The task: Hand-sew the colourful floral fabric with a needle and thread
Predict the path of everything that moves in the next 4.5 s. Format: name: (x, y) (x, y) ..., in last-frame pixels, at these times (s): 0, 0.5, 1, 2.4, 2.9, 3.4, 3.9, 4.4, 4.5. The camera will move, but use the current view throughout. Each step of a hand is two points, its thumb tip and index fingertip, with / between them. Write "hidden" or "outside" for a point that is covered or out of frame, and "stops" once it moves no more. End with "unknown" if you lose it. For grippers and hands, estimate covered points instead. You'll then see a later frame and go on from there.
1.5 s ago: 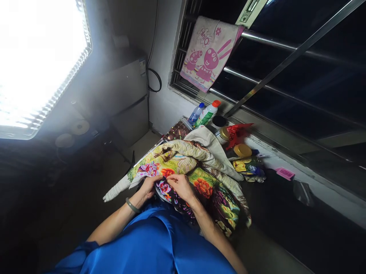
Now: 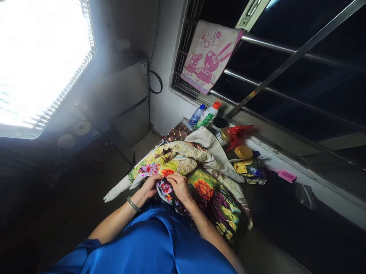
sewing needle with thread: (166, 177) (166, 177) (166, 178) (165, 177) (166, 171) (166, 164) hidden hidden hidden
right hand: (167, 177)/(162, 180) (167, 178)/(162, 180) (167, 178)/(162, 179) (167, 177)/(163, 179) (163, 172)/(160, 175) (167, 166)/(163, 166) (170, 174)/(166, 177) stops

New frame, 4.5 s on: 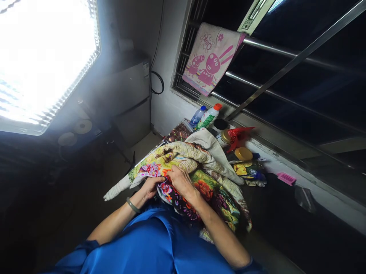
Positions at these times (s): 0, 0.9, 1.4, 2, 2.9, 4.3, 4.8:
right hand: (168, 173)/(166, 178) (167, 173)/(166, 178) (166, 179)/(164, 182) (173, 185)/(163, 182) (170, 173)/(165, 178) (169, 175)/(165, 178) (166, 175)/(163, 181)

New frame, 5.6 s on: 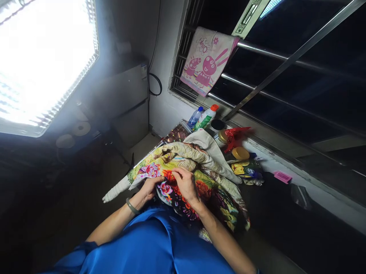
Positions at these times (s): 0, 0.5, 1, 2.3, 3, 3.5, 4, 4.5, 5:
sewing needle with thread: (171, 171) (170, 173) (168, 178) (165, 180) (164, 181) (165, 181) (165, 176) (165, 170) (167, 180)
right hand: (173, 172)/(168, 174) (172, 172)/(167, 175) (170, 177)/(165, 179) (165, 182)/(164, 183) (165, 183)/(164, 185) (166, 181)/(164, 184) (164, 176)/(161, 178) (166, 170)/(164, 171) (168, 181)/(165, 183)

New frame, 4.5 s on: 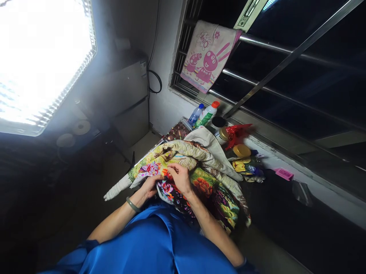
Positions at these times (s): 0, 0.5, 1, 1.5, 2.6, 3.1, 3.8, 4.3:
sewing needle with thread: (165, 168) (168, 178) (167, 178) (166, 178) (167, 178) (165, 178) (168, 173) (169, 169)
right hand: (167, 168)/(164, 169) (169, 179)/(165, 181) (168, 179)/(165, 183) (168, 179)/(165, 184) (168, 179)/(163, 180) (167, 178)/(163, 179) (168, 167)/(164, 168) (171, 169)/(165, 170)

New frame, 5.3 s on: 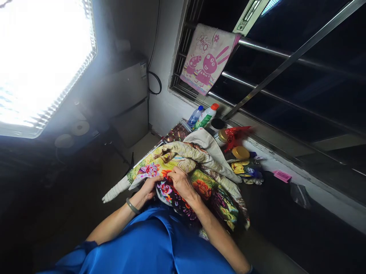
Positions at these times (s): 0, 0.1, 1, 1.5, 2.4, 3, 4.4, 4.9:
right hand: (171, 173)/(165, 178) (170, 174)/(166, 179) (165, 172)/(168, 178) (165, 173)/(166, 178) (167, 181)/(162, 178) (168, 176)/(166, 169) (173, 176)/(167, 179) (172, 175)/(166, 180)

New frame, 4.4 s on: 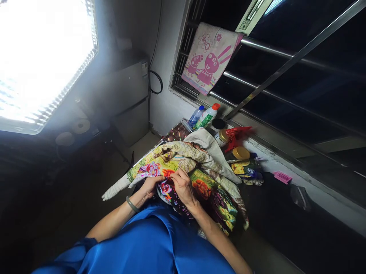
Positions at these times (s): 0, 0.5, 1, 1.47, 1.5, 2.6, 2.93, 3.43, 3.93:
left hand: (168, 178)/(164, 175) (167, 176)/(165, 174) (167, 178)/(163, 174) (163, 178)/(161, 176) (164, 178)/(162, 176) (167, 180)/(162, 176) (167, 179)/(164, 175) (165, 179)/(164, 175) (151, 193)/(153, 189)
right hand: (173, 175)/(167, 178) (172, 174)/(166, 179) (169, 173)/(164, 177) (166, 175)/(165, 181) (166, 175)/(165, 180) (169, 180)/(164, 181) (169, 180)/(165, 182) (170, 180)/(165, 184) (164, 188)/(170, 183)

